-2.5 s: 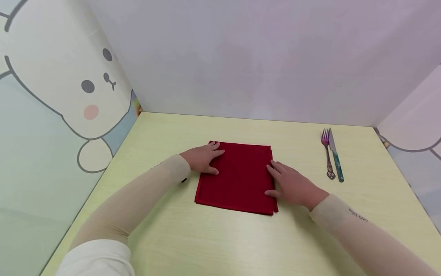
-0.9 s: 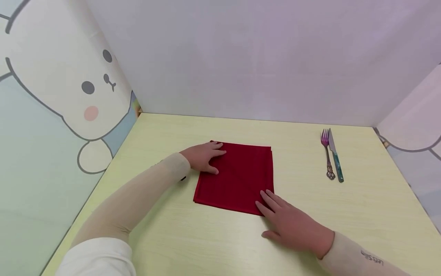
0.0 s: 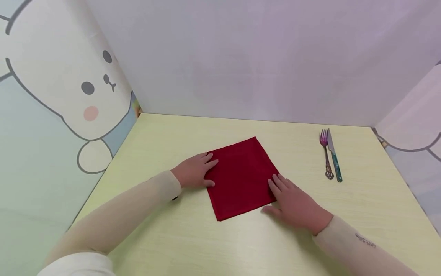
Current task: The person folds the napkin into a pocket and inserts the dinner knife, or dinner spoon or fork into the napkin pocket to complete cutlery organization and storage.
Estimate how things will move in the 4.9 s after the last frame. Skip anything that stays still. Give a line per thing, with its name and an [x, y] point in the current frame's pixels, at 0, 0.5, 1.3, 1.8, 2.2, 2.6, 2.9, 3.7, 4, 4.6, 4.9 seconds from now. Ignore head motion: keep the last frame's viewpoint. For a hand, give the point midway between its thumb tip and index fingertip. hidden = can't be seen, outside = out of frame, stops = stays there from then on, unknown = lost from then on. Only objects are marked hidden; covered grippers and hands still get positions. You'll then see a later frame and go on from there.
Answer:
left hand: [214, 174] [208, 184] [211, 221] [211, 219] [214, 170] [220, 145] [218, 147] stops
right hand: [268, 198] [270, 178] [261, 164] [267, 158] [276, 152] [276, 151] [278, 154] [276, 149] stops

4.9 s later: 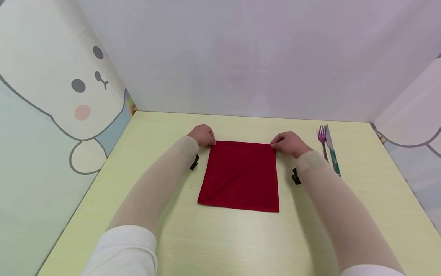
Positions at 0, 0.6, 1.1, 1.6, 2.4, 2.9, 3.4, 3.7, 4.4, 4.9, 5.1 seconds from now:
left hand: [213, 144] [219, 150] [221, 163] [220, 164] [219, 168] [218, 169] unknown
right hand: [273, 146] [274, 147] [260, 166] [258, 170] [241, 187] [218, 212] [209, 228] [205, 234] [220, 237] [240, 225] [244, 221]

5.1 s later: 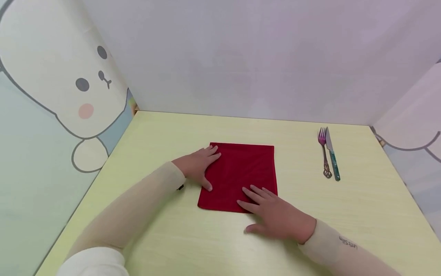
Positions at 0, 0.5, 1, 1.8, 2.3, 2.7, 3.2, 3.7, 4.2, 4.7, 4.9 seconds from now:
red cloth napkin: [240, 177] [240, 177] [240, 177] [240, 178] [240, 178] [240, 176] [240, 172] [240, 170] stops
left hand: [216, 173] [210, 188] [207, 193] [196, 205] [199, 203] [199, 197] [196, 188] [199, 191] [202, 198] [204, 186] [205, 181]
right hand: [243, 221] [260, 208] [267, 208] [277, 211] [275, 213] [273, 211] [254, 210] [244, 200] [243, 199] [261, 197] [267, 194]

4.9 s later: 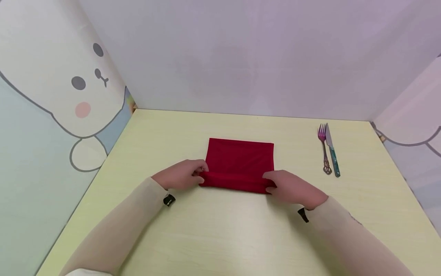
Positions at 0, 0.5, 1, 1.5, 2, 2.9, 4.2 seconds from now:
left hand: [204, 179] [207, 174] [209, 169] [208, 167] [208, 166] [209, 160] [210, 186]
right hand: [267, 192] [270, 182] [273, 176] [274, 174] [273, 170] [275, 170] [246, 194]

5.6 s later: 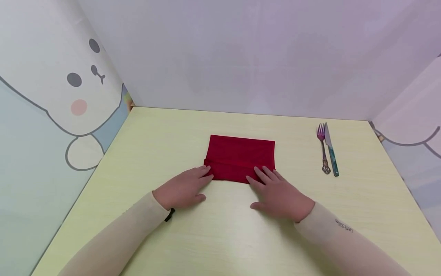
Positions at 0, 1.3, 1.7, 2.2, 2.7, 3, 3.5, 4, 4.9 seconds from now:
red cloth napkin: [240, 159] [241, 160] [240, 160] [240, 161] [239, 161] [239, 160] [239, 159] [237, 159] [236, 169]
left hand: [207, 189] [207, 138] [212, 136] [214, 142] [213, 141] [213, 140] [215, 137] [214, 140] [205, 149]
right hand: [250, 194] [273, 146] [270, 144] [269, 149] [269, 149] [269, 147] [271, 144] [270, 146] [267, 162]

